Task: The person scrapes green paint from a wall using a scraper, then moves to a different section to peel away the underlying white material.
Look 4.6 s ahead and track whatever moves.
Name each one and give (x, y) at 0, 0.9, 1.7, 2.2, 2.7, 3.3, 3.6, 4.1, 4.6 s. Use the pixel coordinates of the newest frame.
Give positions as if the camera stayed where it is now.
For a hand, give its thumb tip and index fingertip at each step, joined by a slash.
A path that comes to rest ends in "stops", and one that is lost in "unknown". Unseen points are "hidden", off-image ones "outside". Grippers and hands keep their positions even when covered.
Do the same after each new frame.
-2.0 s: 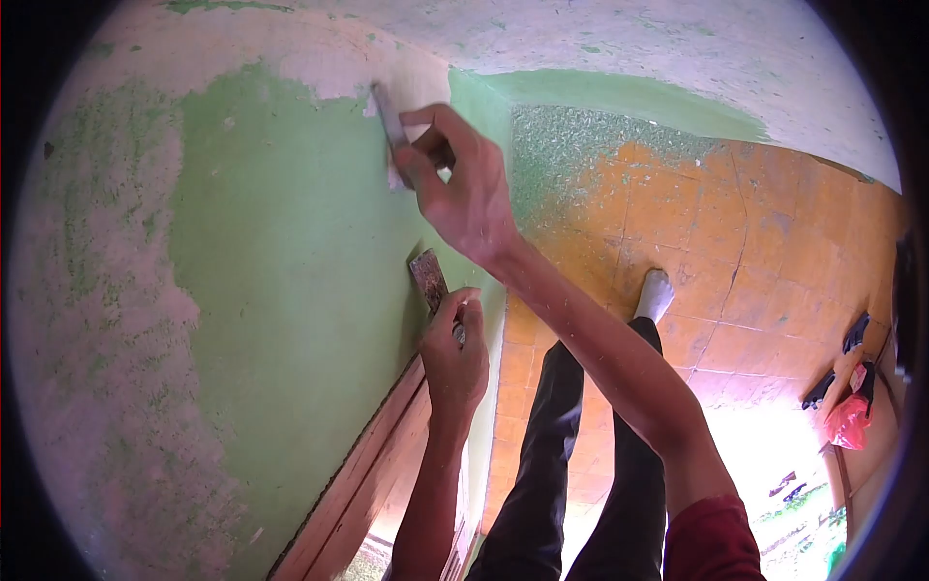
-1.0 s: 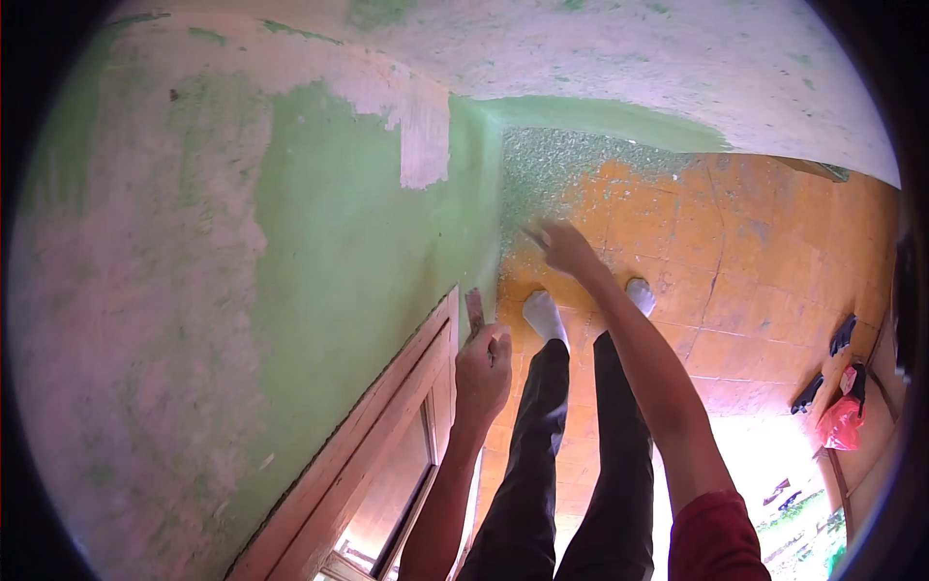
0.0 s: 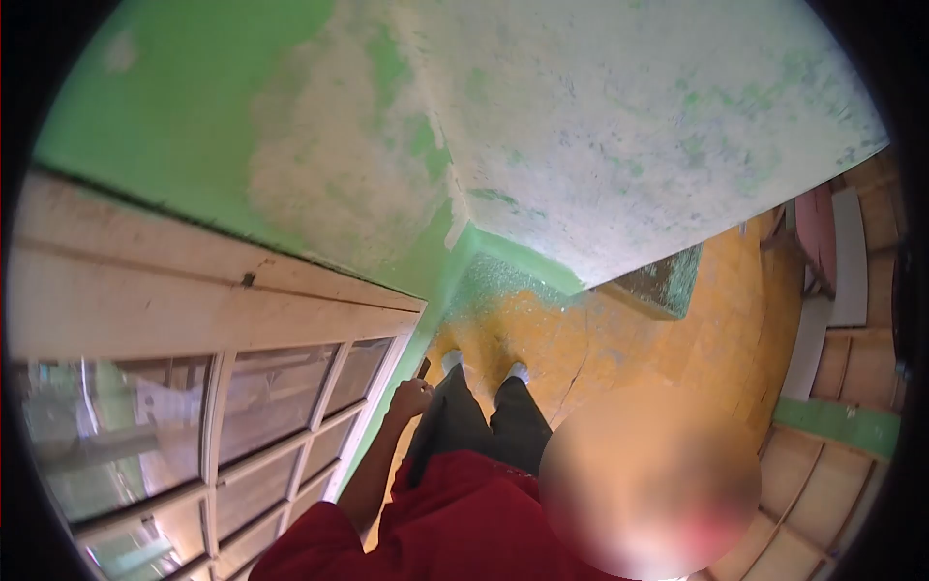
metal scraper with black and yellow handle: (422, 373) (421, 475) (483, 501) (655, 397) (669, 361) (718, 265) (732, 224) (746, 171) (741, 109)
slim gray utility knife: hidden hidden hidden hidden hidden (803, 356) (825, 281) hidden hidden
left hand: (430, 387)/(427, 388) (430, 469)/(434, 467) (496, 476)/(495, 476) (660, 414)/(652, 412) (676, 380)/(669, 381) (757, 300)/(750, 304) (760, 290)/(753, 290) (756, 184)/(751, 187) (748, 115)/(745, 119)
right hand: (564, 477)/(563, 490) (596, 431)/(603, 440) (651, 499)/(649, 509) (705, 485)/(703, 490) (753, 445)/(749, 449) (800, 351)/(797, 358) (824, 276)/(822, 279) (805, 249)/(800, 259) (799, 166)/(797, 173)

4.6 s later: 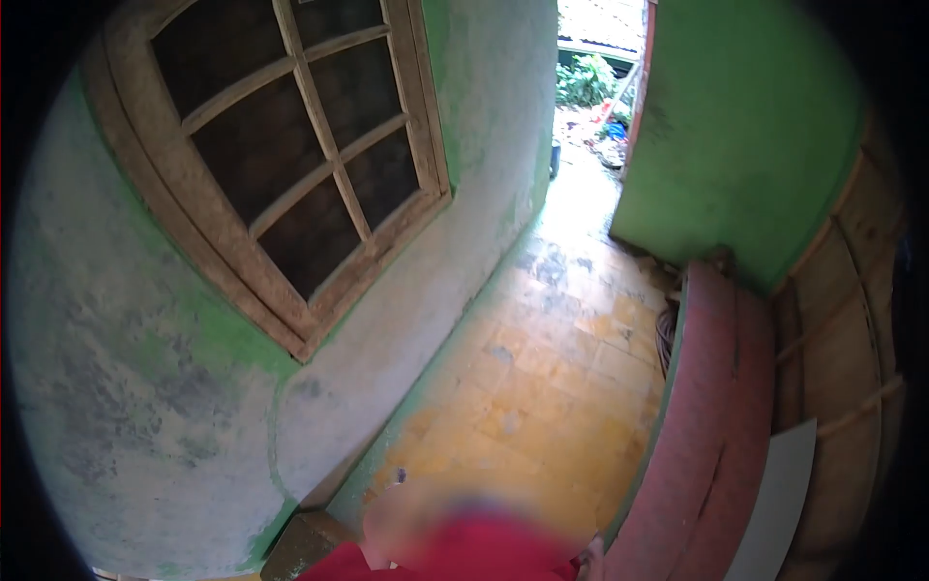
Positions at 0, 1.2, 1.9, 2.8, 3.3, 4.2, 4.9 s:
metal scraper with black and yellow handle: (401, 478) (514, 166) (497, 114) (466, 93) (467, 94) (467, 96) (462, 85)
slim gray utility knife: hidden (515, 165) (482, 127) hidden hidden hidden hidden
left hand: (412, 487)/(412, 489) (505, 155)/(519, 158) (482, 121)/(474, 117) (464, 97)/(454, 79) (462, 94)/(454, 80) (460, 95)/(452, 82) (455, 86)/(447, 71)
right hand: (590, 526)/(580, 536) (533, 166)/(520, 170) (505, 116)/(493, 111) (474, 92)/(461, 93) (473, 92)/(460, 95) (470, 93)/(457, 96) (466, 82)/(452, 87)

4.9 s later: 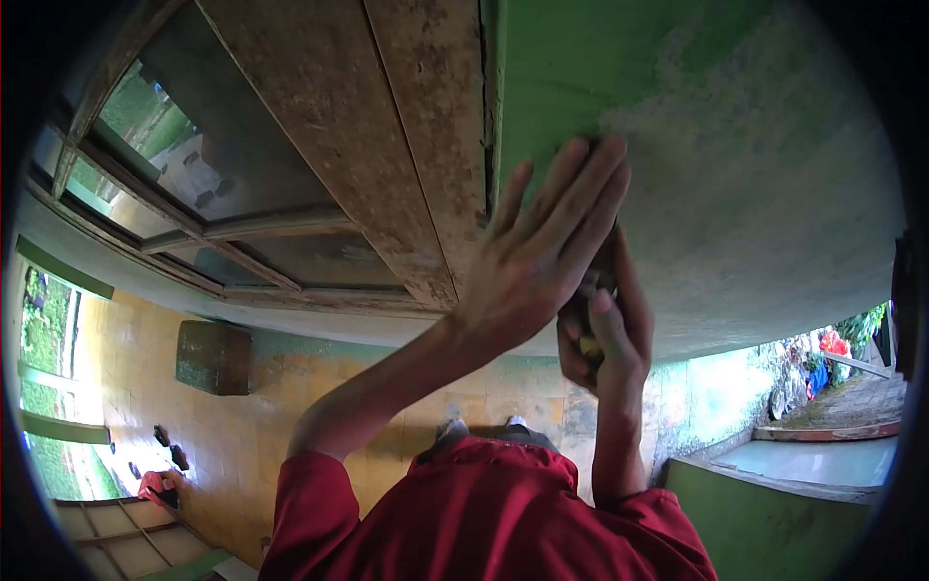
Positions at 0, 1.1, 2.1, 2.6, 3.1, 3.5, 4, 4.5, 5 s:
metal scraper with black and yellow handle: (595, 279) (599, 286) (590, 284) (621, 303) (632, 323) (615, 339) (634, 286) (626, 295) (628, 310)
slim gray utility knife: hidden (599, 321) (576, 302) (591, 299) (608, 310) (585, 403) (638, 317) (603, 291) (602, 296)
left hand: (585, 252)/(614, 180) (602, 285)/(551, 236) (581, 270)/(524, 222) (600, 271)/(543, 224) (601, 278)/(554, 229) (599, 340)/(529, 304) (638, 281)/(591, 237) (606, 266)/(546, 216) (595, 270)/(549, 211)
right hand: (605, 294)/(598, 234) (631, 320)/(588, 270) (610, 299)/(566, 263) (622, 299)/(583, 269) (628, 314)/(590, 278) (649, 351)/(611, 310) (656, 323)/(636, 258) (643, 318)/(603, 264) (633, 324)/(594, 266)

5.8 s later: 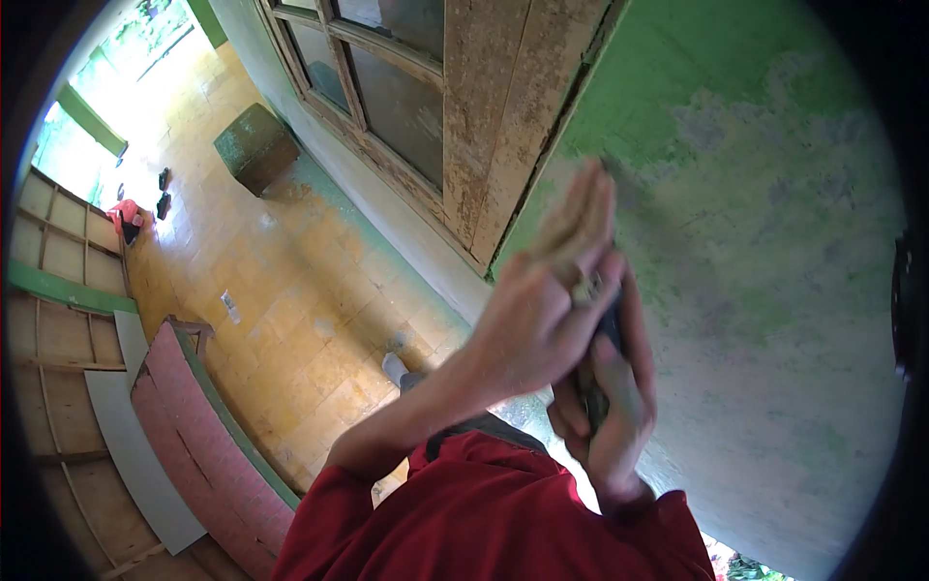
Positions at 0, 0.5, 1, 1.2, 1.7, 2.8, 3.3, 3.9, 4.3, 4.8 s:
metal scraper with black and yellow handle: (607, 320) (624, 326) (709, 191) (700, 204) (704, 194) (569, 389) (554, 381) (590, 276) (561, 275) (544, 271)
slim gray utility knife: (586, 288) (610, 294) (668, 354) (648, 350) (642, 334) (611, 317) (588, 288) (514, 245) (545, 207) (541, 200)
left hand: (619, 262)/(605, 177) (635, 280)/(631, 185) (684, 314)/(714, 215) (675, 315)/(701, 222) (674, 291)/(711, 198) (641, 275)/(665, 180) (612, 270)/(622, 185) (543, 216)/(561, 222) (585, 181)/(596, 235) (586, 188)/(573, 246)
right hand: (611, 345)/(613, 269) (624, 348)/(628, 276) (623, 360)/(645, 302) (627, 343)/(638, 289) (613, 339)/(658, 283) (597, 329)/(615, 271) (577, 330)/(591, 269) (589, 311)/(602, 255) (554, 303)/(576, 259) (528, 292)/(555, 259)

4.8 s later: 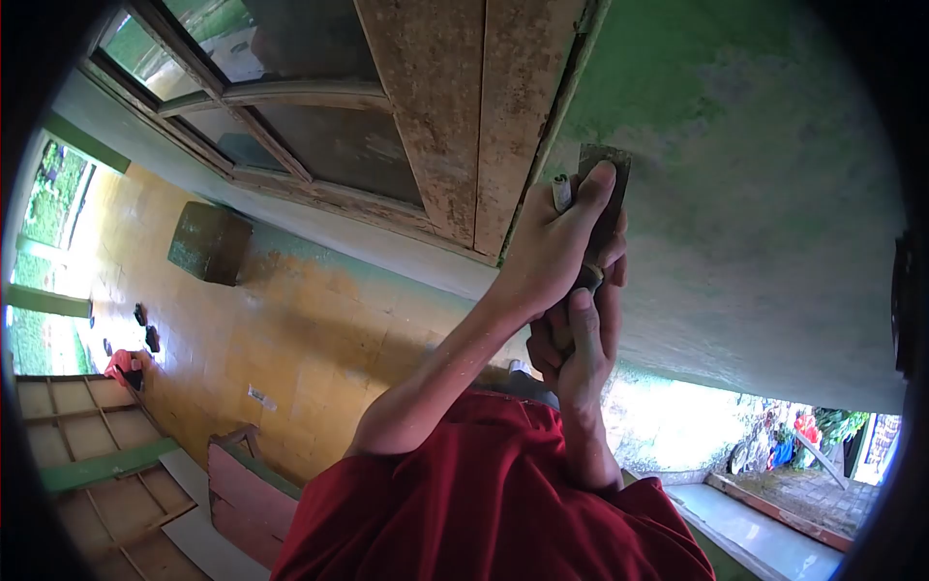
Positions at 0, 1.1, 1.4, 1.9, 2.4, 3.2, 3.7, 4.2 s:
metal scraper with black and yellow handle: (592, 264) (600, 265) (600, 261) (603, 257) (608, 248) (601, 265) (605, 272) (593, 263)
slim gray utility knife: (563, 195) (566, 201) (565, 192) (560, 189) (558, 179) (551, 215) (554, 228) (537, 222)
left hand: (606, 166)/(614, 231) (609, 167)/(618, 229) (607, 162)/(618, 224) (604, 167)/(612, 221) (604, 158)/(614, 213) (576, 185)/(604, 228) (567, 185)/(604, 225) (553, 179)/(587, 222)
right hand: (586, 293)/(588, 241) (593, 286)/(590, 236) (593, 286)/(589, 238) (593, 289)/(581, 250) (603, 282)/(595, 240) (599, 295)/(597, 249) (607, 296)/(599, 258) (595, 290)/(582, 257)

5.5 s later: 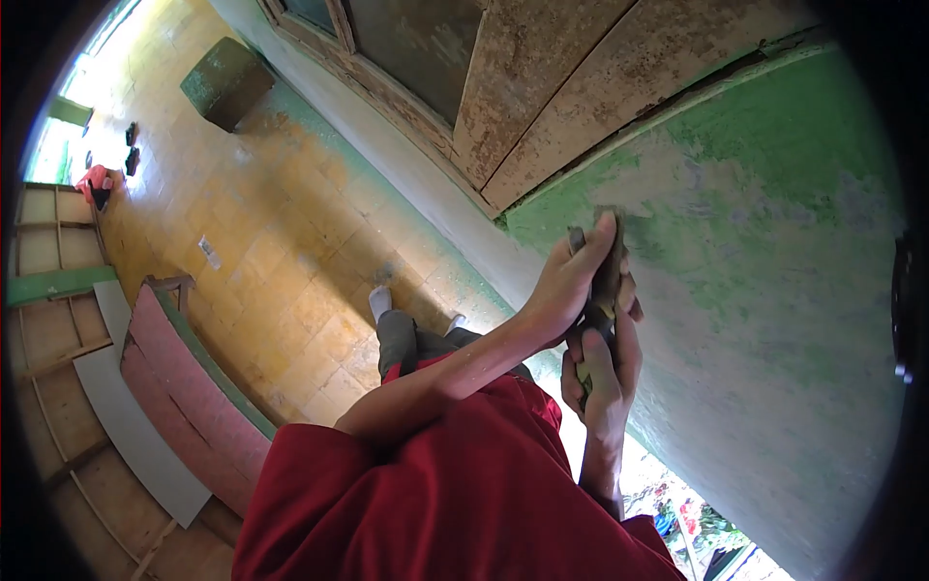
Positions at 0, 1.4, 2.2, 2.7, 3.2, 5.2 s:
metal scraper with black and yellow handle: (602, 302) (629, 320) (612, 312) (588, 314) (582, 339) hidden
slim gray utility knife: (578, 241) (606, 261) (590, 249) (566, 266) (559, 328) hidden
left hand: (603, 208)/(621, 263) (641, 242)/(646, 287) (616, 234)/(627, 275) (583, 244)/(596, 281) (576, 311)/(565, 274) (338, 452)/(339, 455)
right hand: (593, 330)/(593, 292) (623, 366)/(618, 338) (602, 340)/(604, 300) (574, 326)/(573, 300) (579, 350)/(586, 310) (550, 429)/(555, 432)

